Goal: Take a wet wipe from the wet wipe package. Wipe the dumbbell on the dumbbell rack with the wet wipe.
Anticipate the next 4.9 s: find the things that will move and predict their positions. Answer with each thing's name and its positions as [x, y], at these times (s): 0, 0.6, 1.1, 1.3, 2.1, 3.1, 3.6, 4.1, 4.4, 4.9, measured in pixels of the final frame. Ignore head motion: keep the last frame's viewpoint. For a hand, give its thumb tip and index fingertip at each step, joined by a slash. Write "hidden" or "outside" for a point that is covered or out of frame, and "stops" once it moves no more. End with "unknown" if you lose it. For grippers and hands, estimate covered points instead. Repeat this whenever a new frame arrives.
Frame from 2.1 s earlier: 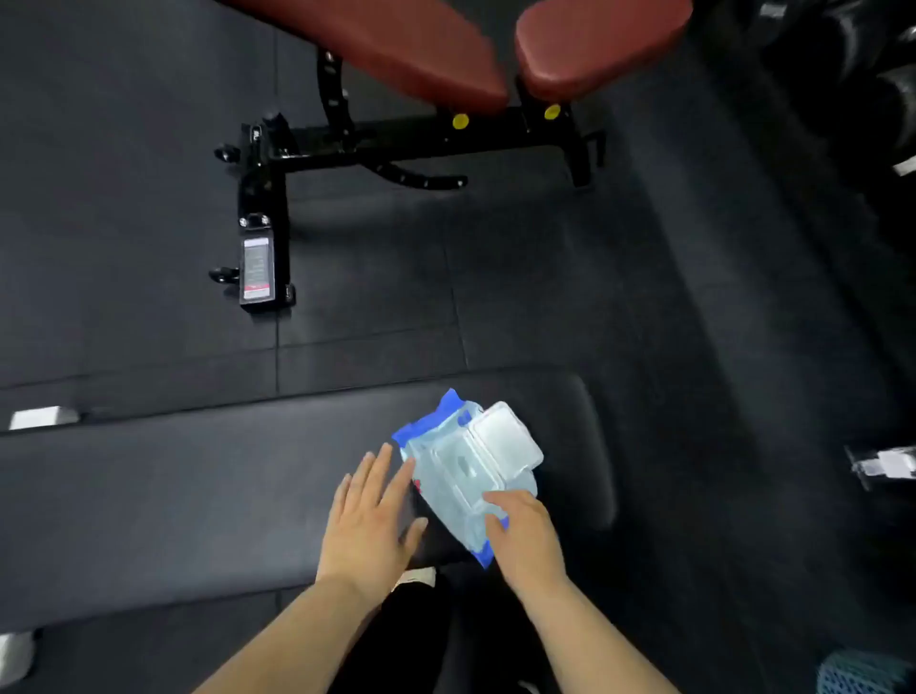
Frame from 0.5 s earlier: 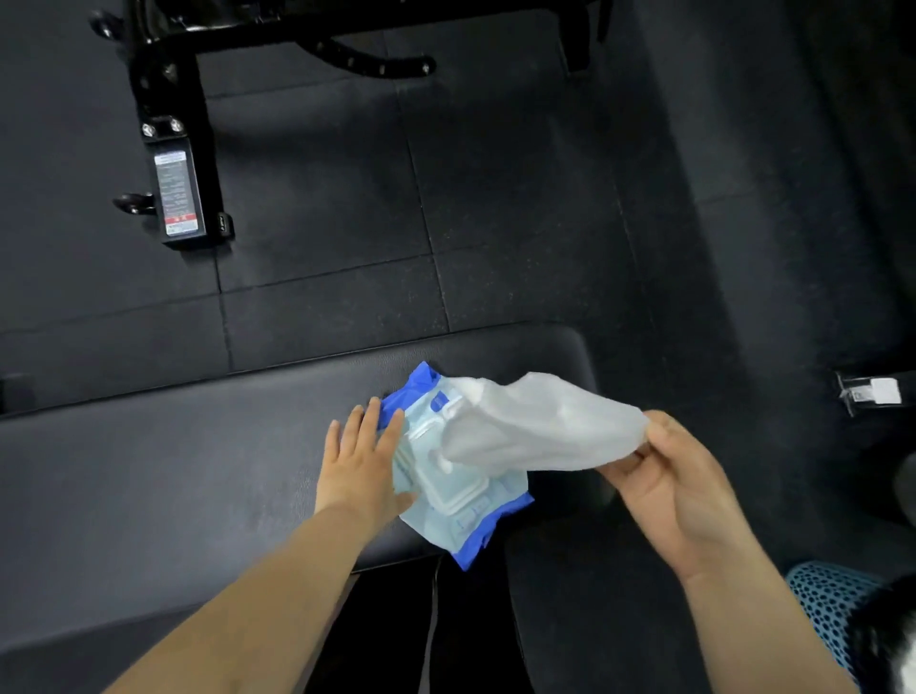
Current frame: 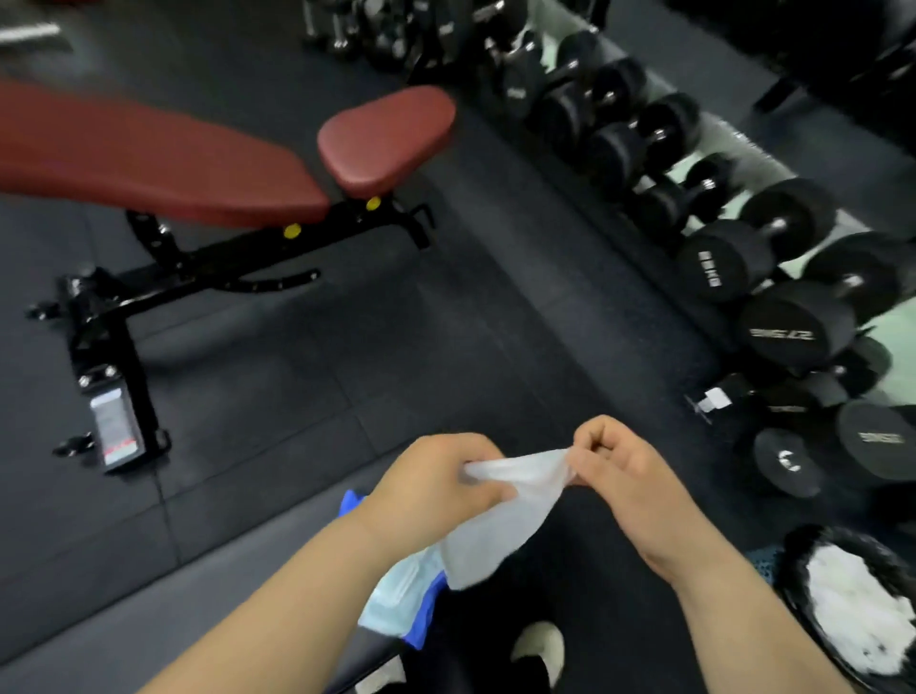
white wet wipe: [501, 508] outside outside outside outside outside outside outside outside outside
left hand: [515, 483]/[520, 478] outside outside outside outside outside outside outside outside outside
right hand: [548, 451]/[571, 461] outside outside outside outside outside outside outside outside outside

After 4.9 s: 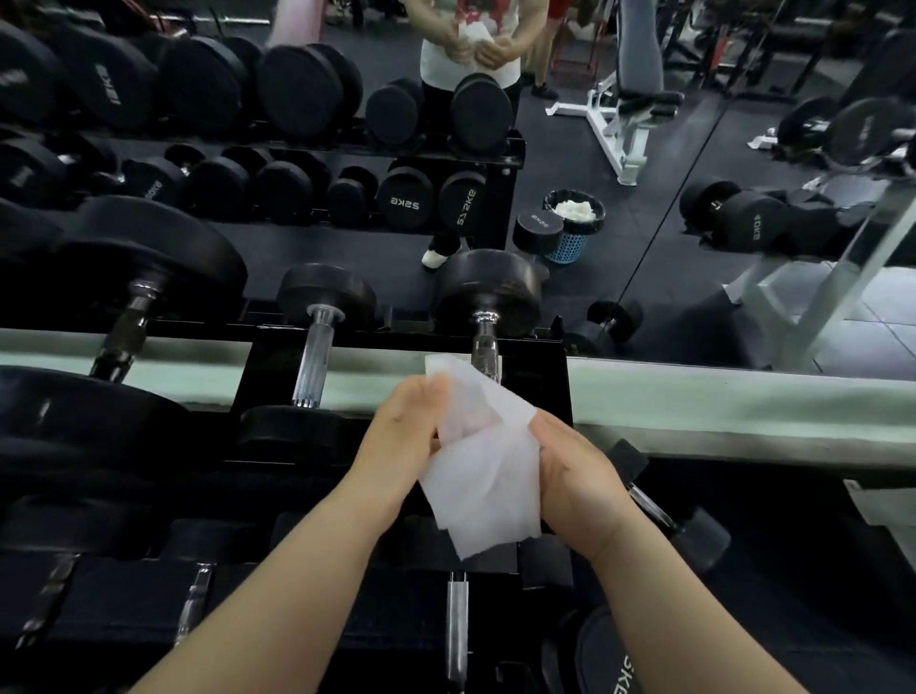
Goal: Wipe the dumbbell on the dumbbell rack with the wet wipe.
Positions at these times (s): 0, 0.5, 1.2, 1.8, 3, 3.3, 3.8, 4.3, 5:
white wet wipe: [482, 455] [491, 439] [469, 471] [525, 298] [497, 321] [471, 366] [477, 392] [508, 401] [471, 335]
left hand: [456, 380]/[470, 389] [432, 420]/[453, 404] [435, 390]/[426, 376] [495, 409]/[480, 399] [490, 413]/[482, 391] [495, 396]/[482, 392] stops
right hand: [515, 417]/[485, 408] [537, 410]/[506, 402] [482, 436]/[475, 446] [511, 327]/[518, 343] [501, 329]/[494, 342] [480, 371]/[468, 375] [492, 393]/[479, 406] [505, 411]/[507, 411] [480, 355]/[465, 358]

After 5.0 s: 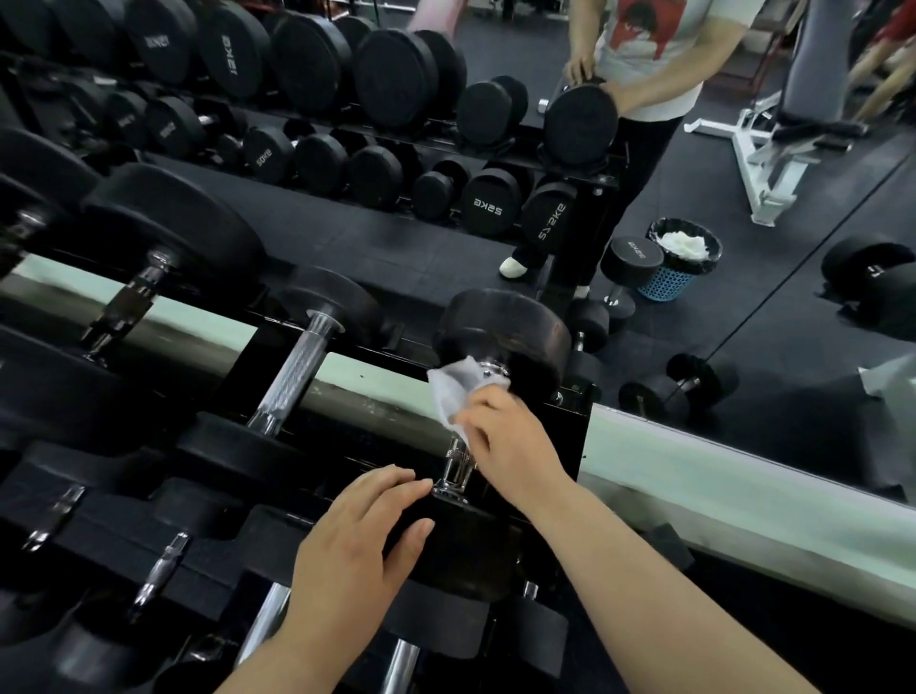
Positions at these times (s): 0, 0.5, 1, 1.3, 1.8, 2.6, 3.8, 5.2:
white wet wipe: [461, 391] [446, 405] [491, 413] [526, 429] [475, 459] [428, 398] [463, 421] [450, 422]
left hand: [429, 505]/[432, 479] [429, 503]/[431, 478] [429, 503]/[431, 478] [432, 503]/[431, 476] [432, 501]/[431, 477] [408, 363]/[391, 373] [472, 417]/[470, 411] [450, 414]/[445, 399]
right hand: [464, 418]/[448, 416] [478, 457]/[451, 461] [499, 409]/[492, 385] [540, 407]/[541, 413] [488, 464]/[480, 461] [473, 404]/[468, 384] [501, 491]/[467, 493] [503, 493]/[468, 497]

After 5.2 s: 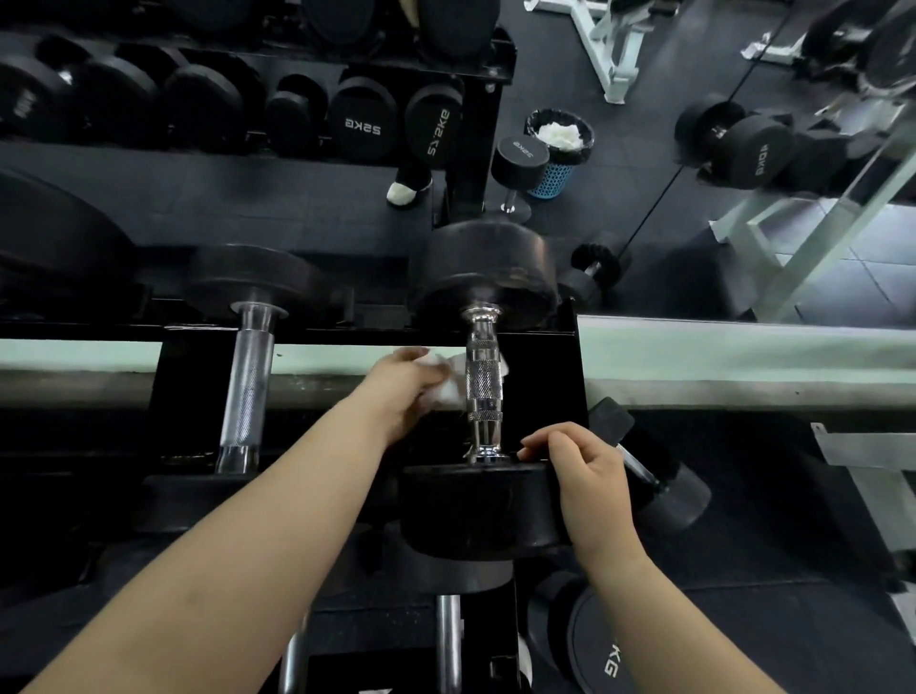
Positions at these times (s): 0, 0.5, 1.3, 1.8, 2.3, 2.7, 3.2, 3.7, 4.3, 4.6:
white wet wipe: [451, 381] [448, 368] [390, 411] [429, 647] outside outside outside [19, 659] [220, 334] [221, 420]
left hand: [446, 372]/[439, 358] [457, 364]/[445, 347] [366, 392]/[364, 382] [377, 629]/[397, 659] outside outside outside [18, 583]/outside [180, 484]/[194, 463] [177, 483]/[176, 457]
right hand: [543, 435]/[521, 454] [543, 433]/[520, 454] [542, 434]/[519, 450] [411, 541]/[434, 563] outside/[93, 673] outside outside [105, 564]/[50, 520] [236, 349]/[229, 339] [226, 430]/[217, 434]

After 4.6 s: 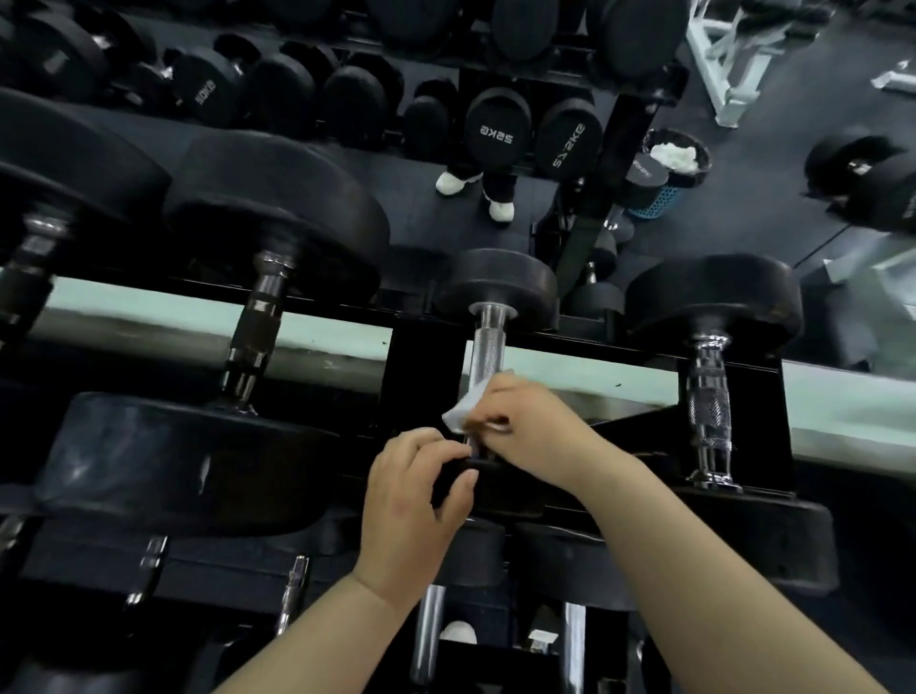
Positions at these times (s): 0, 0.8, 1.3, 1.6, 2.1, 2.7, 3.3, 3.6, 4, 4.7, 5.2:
white wet wipe: [468, 409] [499, 349] [514, 376] [511, 420] [531, 401] [415, 379] [466, 400] [462, 378] [464, 384] [502, 386] [501, 389]
left hand: [470, 464]/[467, 441] [479, 507]/[470, 447] [470, 494]/[468, 434] [484, 498]/[469, 433] [460, 450]/[463, 407] [420, 335]/[413, 336] [482, 401]/[487, 394] [481, 354]/[479, 348] [479, 373]/[485, 368] [474, 356]/[492, 354] [464, 365]/[471, 329]
right hand: [475, 420]/[461, 421] [491, 332]/[483, 324] [502, 348]/[498, 339] [488, 393]/[487, 389] [530, 371]/[521, 357] [504, 431]/[483, 431] [509, 434]/[477, 455] [511, 436]/[482, 460] stops

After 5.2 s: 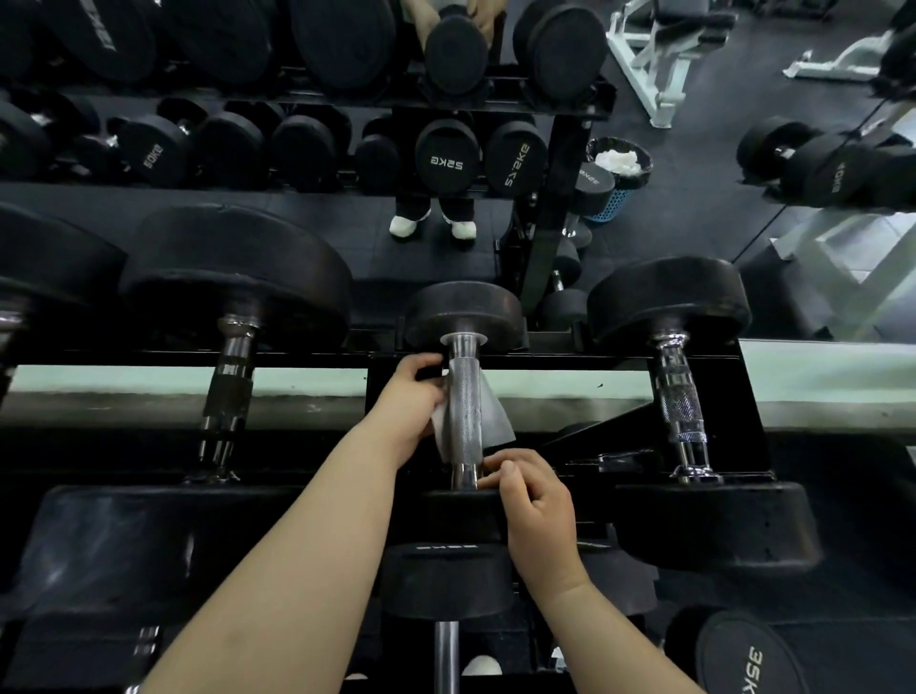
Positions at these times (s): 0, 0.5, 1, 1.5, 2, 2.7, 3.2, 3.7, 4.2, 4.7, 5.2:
white wet wipe: [481, 414] [483, 421] [441, 441] [454, 457] [450, 385] [504, 381] [487, 392] [500, 441] [279, 405] [202, 361] [198, 354]
left hand: [441, 395]/[443, 358] [447, 403]/[448, 376] [443, 411]/[433, 384] [417, 421]/[411, 387] [452, 506]/[454, 476] [451, 506]/[450, 470] [453, 505]/[450, 467] [336, 598]/[360, 538] [37, 551]/[50, 469] [29, 532]/[39, 464] [74, 528]/[68, 476]
right hand: [499, 465]/[474, 493] [497, 465]/[473, 490] [498, 467]/[476, 497] [444, 451]/[436, 405] [468, 398]/[445, 385] [507, 383]/[490, 380] [482, 395]/[479, 401] [494, 422]/[478, 425] [269, 382]/[275, 381] [195, 380]/[208, 347] [220, 403]/[233, 400]

